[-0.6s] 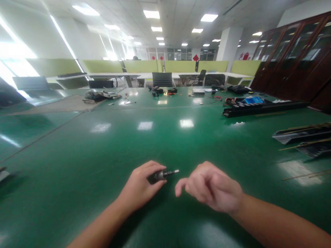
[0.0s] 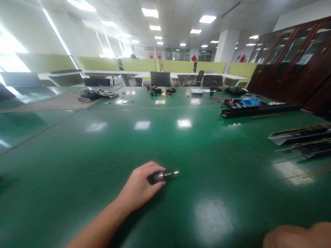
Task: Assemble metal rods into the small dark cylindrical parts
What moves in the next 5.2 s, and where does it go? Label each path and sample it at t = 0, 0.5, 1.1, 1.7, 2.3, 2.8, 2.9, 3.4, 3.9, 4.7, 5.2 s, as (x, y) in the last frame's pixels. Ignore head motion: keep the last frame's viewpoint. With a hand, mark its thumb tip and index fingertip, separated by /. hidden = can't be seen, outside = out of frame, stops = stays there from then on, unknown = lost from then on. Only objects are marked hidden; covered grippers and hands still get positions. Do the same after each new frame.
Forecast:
dark cylindrical part with metal shaft: (160, 176) (160, 176) (160, 177) (168, 181) (170, 183) (170, 183) (169, 183) (169, 183) (169, 183) (169, 181) (168, 180)
left hand: (162, 181)/(166, 174) (164, 181)/(166, 174) (162, 182)/(166, 173) (170, 185)/(173, 177) (172, 189)/(176, 178) (172, 188)/(175, 178) (172, 188)/(176, 178) (171, 187)/(175, 177) (171, 187)/(174, 177) (170, 186)/(173, 176) (169, 185)/(172, 175)

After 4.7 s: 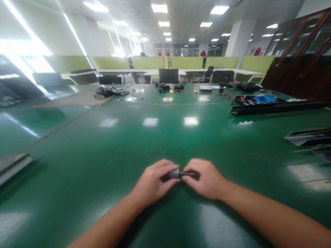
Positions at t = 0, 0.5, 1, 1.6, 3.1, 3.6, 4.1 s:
left hand: (177, 178)/(181, 170) (176, 177)/(179, 168) (175, 176)/(178, 166) (174, 175)/(177, 166) (172, 173)/(175, 164) stops
right hand: (184, 178)/(185, 177) (185, 176)/(185, 176) (186, 175)/(186, 175) (188, 173)/(188, 173) stops

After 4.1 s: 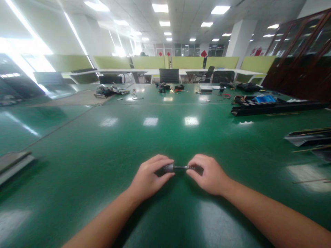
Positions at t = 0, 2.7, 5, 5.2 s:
dark cylindrical part with metal shaft: (171, 168) outside hidden (103, 142)
small metal rod piece: (191, 167) (183, 172) hidden hidden
left hand: (172, 172)/(175, 164) (161, 179)/(163, 161) unknown
right hand: (189, 171)/(189, 170) (183, 174)/(180, 175) (185, 178)/(180, 177) (186, 175)/(183, 174)

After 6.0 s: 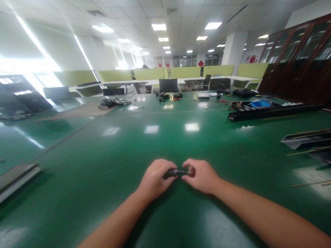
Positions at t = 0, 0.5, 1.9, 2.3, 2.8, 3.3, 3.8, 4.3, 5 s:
left hand: (175, 175)/(176, 170) (175, 176)/(177, 170) (178, 182)/(178, 173) stops
right hand: (185, 178)/(183, 170) (185, 178)/(184, 171) (186, 183)/(181, 176) (187, 183)/(182, 177) (184, 180)/(181, 178) (184, 183)/(180, 180) (184, 183)/(182, 182) stops

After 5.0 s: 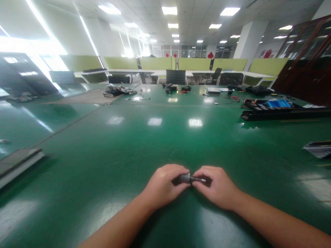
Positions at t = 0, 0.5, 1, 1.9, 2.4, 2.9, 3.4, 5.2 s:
dark cylindrical part with metal shaft: (186, 178) (186, 178) (186, 177) (183, 175) (183, 175) (182, 173) (181, 173) (134, 151)
left hand: (187, 184)/(189, 174) (187, 183)/(189, 174) (186, 183)/(188, 174) (185, 181)/(187, 172) (183, 180)/(185, 171) (183, 179)/(185, 169) (182, 178)/(184, 169) (141, 151)/(140, 149)

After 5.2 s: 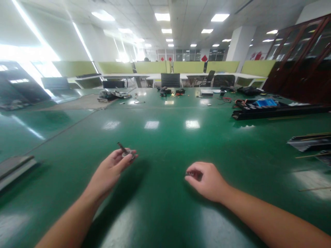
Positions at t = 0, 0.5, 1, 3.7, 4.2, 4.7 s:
dark cylindrical part with metal shaft: (127, 154) (96, 170) (25, 209) hidden (176, 173) (178, 177)
right hand: (188, 178)/(187, 177) (186, 180)/(185, 178) (182, 185)/(178, 182) (187, 206)/(177, 189) (186, 185)/(179, 170) (188, 184)/(181, 172)

